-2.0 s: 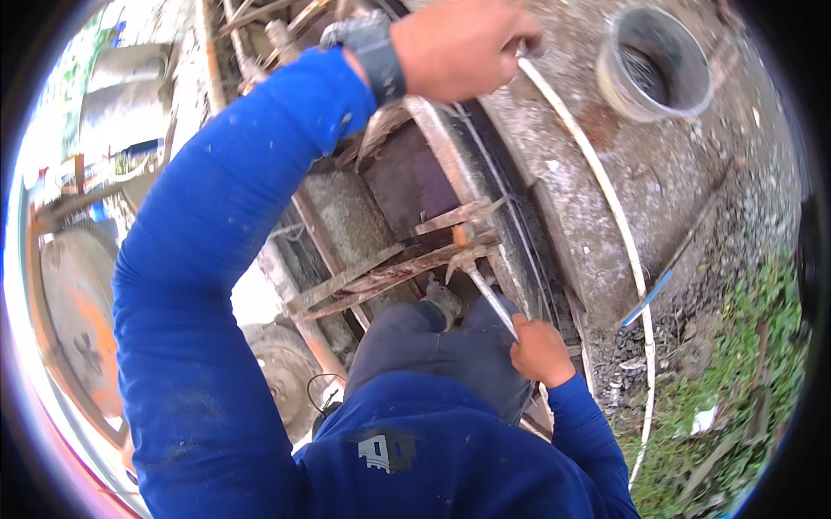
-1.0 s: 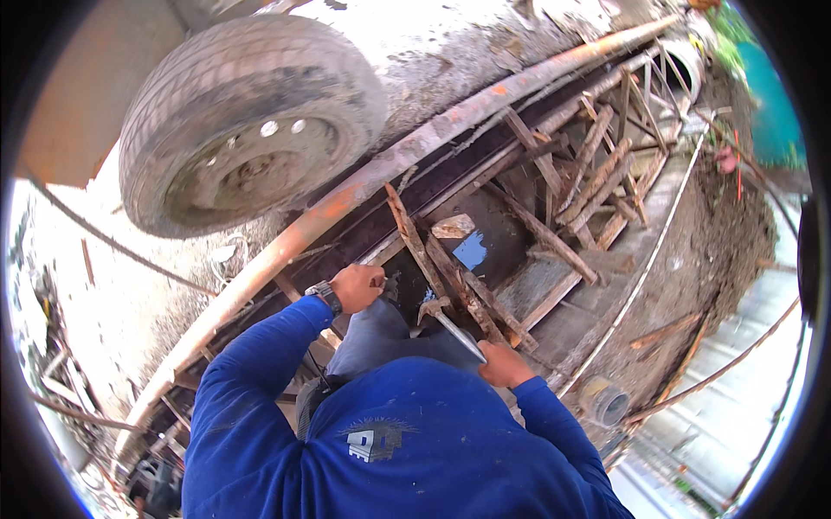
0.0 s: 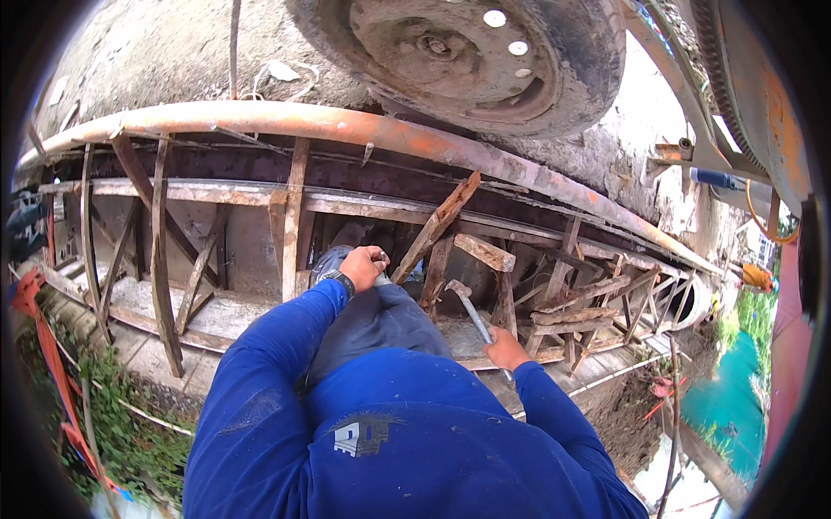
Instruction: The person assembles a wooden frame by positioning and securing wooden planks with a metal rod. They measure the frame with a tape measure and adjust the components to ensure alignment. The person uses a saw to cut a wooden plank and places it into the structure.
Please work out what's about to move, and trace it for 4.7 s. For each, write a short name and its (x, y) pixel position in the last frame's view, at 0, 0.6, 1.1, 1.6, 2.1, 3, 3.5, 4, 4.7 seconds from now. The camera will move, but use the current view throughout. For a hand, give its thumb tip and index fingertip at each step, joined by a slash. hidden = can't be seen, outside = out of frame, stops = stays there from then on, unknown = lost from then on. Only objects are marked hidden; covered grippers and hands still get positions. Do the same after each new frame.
claw hammer with metal handle: (478, 324) (472, 282) (435, 226) (405, 220) (410, 223) (422, 232) (427, 231) (427, 231) (442, 241)
left hand: (381, 265)/(384, 263) (403, 238)/(406, 236) (430, 230)/(433, 227) (431, 228)/(433, 228) (435, 231)/(437, 230) (443, 269)/(434, 249) stops
right hand: (485, 347)/(490, 342) (493, 313)/(495, 301) (462, 247)/(466, 243) (432, 238)/(433, 230) (435, 237)/(439, 231) (442, 244)/(445, 237) (447, 242)/(455, 238) (447, 240)/(454, 236) (459, 246)/(470, 241)

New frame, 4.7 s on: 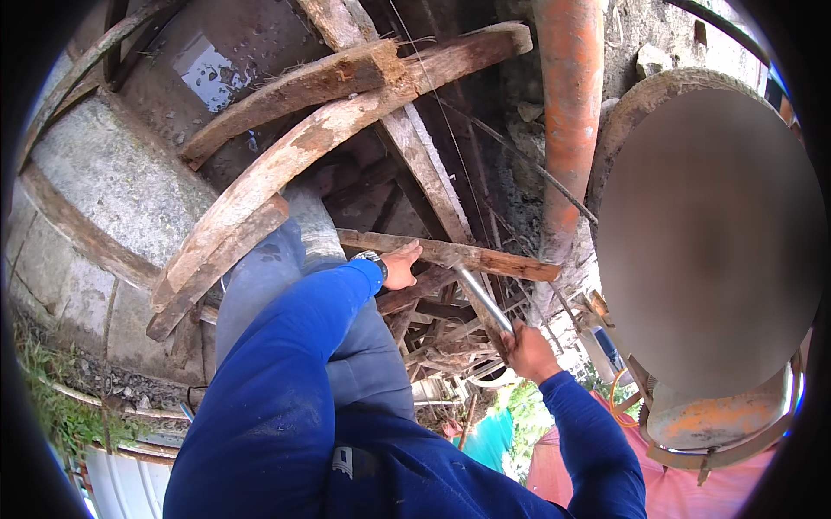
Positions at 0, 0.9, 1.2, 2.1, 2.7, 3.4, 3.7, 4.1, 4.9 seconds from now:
claw hammer with metal handle: (483, 298) (485, 297) (465, 307) (162, 214) (553, 403) (492, 497) (373, 504) (279, 476) (281, 470)
hand saw with blue handle: hidden hidden hidden hidden hidden (189, 411) (189, 411) (189, 411) (173, 378)
left hand: (415, 282)/(418, 245) (407, 277)/(408, 245) (398, 317)/(398, 279) (124, 258)/(111, 248) (488, 401)/(489, 381) (509, 352)/(508, 335) (489, 199)/(483, 182) (513, 360)/(511, 340) (446, 429)/(448, 414)
right hand: (505, 330)/(514, 330) (503, 341)/(513, 343) (444, 380)/(450, 362) (489, 332)/(500, 326) (458, 391)/(460, 371) (474, 483)/(465, 482) (371, 485)/(367, 482) (273, 454)/(264, 450) (173, 373)/(164, 370)

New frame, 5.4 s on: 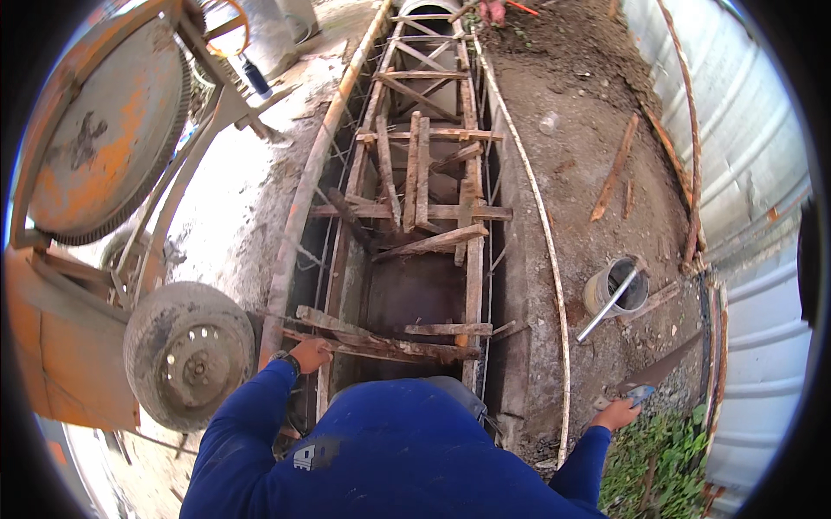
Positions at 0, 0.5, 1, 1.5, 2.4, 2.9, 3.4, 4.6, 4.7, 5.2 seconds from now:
hand saw with blue handle: (662, 370) (412, 236) (360, 356) (329, 352) (331, 362) (328, 359) (335, 371) (329, 360) (333, 367) (334, 367)
left hand: (331, 358)/(329, 350) (323, 399)/(321, 393) (353, 464)/(353, 462) (296, 359)/(294, 352) (301, 348)/(303, 346) stops
right hand: (633, 398)/(637, 398) (468, 294)/(464, 277) (366, 373)/(357, 355) (342, 368)/(343, 365) (338, 374)/(337, 374) (332, 368)/(332, 372) (339, 382)/(343, 380) (329, 360)/(329, 365) (332, 367)/(331, 369) (332, 373)/(335, 370)

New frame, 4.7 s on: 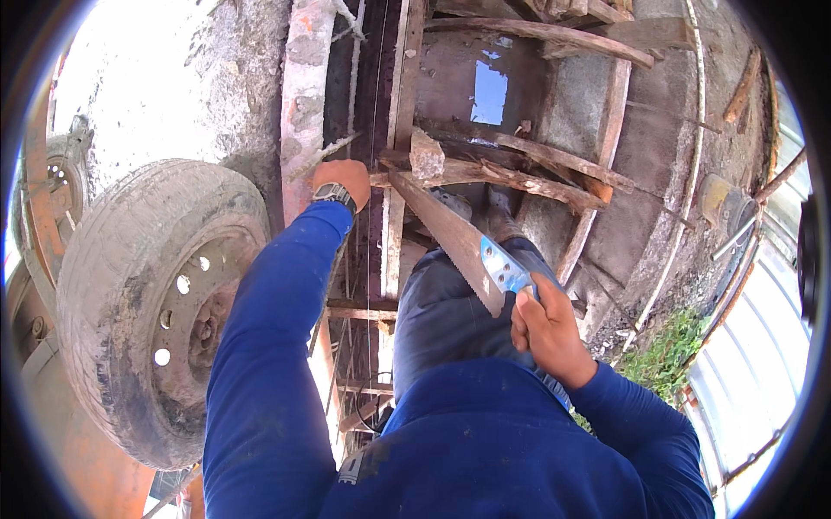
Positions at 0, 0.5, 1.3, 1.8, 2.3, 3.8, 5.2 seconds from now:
hand saw with blue handle: (461, 244) (456, 239) (447, 241) (509, 247) (558, 267) (687, 279) (696, 271)
small wooden offcut: hidden hidden (385, 198) (391, 231) (541, 197) (706, 261) hidden
left hand: (351, 181)/(350, 182) (352, 179)/(349, 180) (363, 201)/(361, 200) (370, 237)/(366, 232) (491, 206)/(488, 198) (406, 146)/(392, 139) (435, 144)/(430, 124)
right hand: (506, 276)/(493, 274) (495, 280)/(491, 268) (487, 263)/(488, 274) (574, 276)/(568, 282) (599, 308)/(592, 294) (716, 272)/(718, 270) outside/(495, 3)

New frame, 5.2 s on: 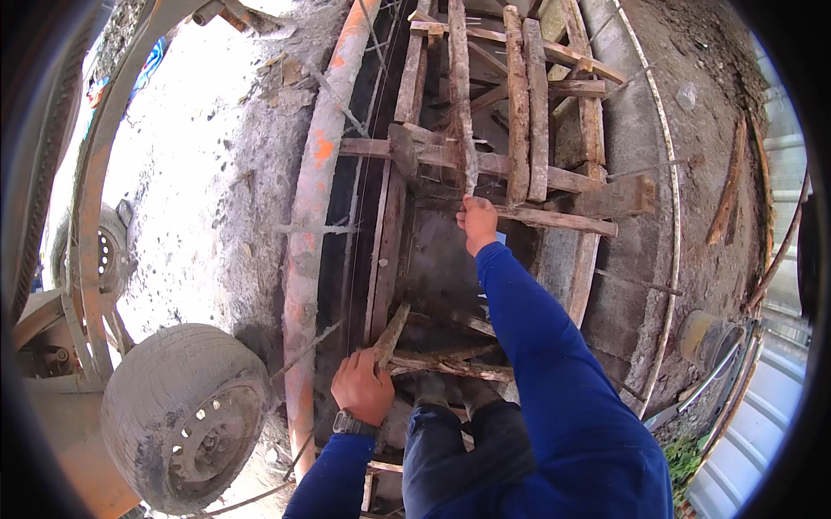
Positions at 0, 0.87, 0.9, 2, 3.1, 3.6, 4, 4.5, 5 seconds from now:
straight grey-brown wooden plank: (536, 110) (540, 120) (548, 123) (579, 190) (553, 421) (522, 402) (506, 376) (503, 369) (503, 366)
left hand: (378, 369)/(376, 353) (372, 377)/(373, 360) (374, 376)/(373, 360) (371, 363)/(369, 349) (370, 352)/(364, 340) (369, 354)/(365, 343) stops
right hand: (465, 195)/(465, 199) (532, 185)/(553, 179) (534, 184)/(554, 179) (575, 231)/(571, 227) (603, 466)/(611, 432) (565, 437)/(574, 411) (562, 406)/(563, 376) (560, 400)/(559, 370) (564, 392)/(561, 369)

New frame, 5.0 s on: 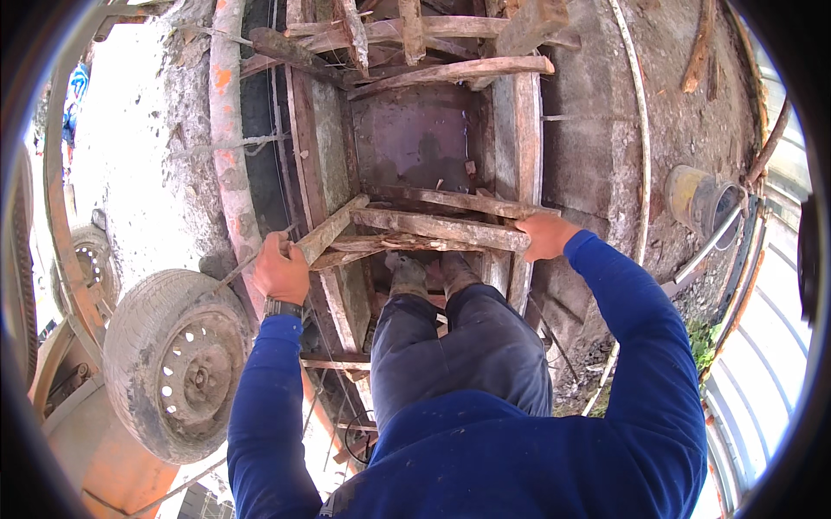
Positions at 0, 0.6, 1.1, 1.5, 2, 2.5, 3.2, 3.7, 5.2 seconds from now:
straight grey-brown wooden plank: (441, 228) (432, 189) (386, 123) (395, 129) (395, 140) (431, 142) (408, 183) (405, 186) (426, 177)
left hand: (289, 246)/(285, 237) (292, 247)/(286, 238) (291, 250)/(287, 240) (287, 254)/(282, 245) (286, 254)/(281, 245) (287, 250)/(282, 242) (288, 249)/(282, 240) (288, 252)/(284, 243) (312, 273)/(306, 254)
right hand: (529, 255)/(522, 229) (551, 229)/(544, 198) (502, 126)/(488, 105) (504, 140)/(494, 117) (508, 165)/(502, 139) (549, 153)/(536, 129) (516, 193)/(508, 168) (514, 189)/(509, 170) (594, 332)/(597, 325)

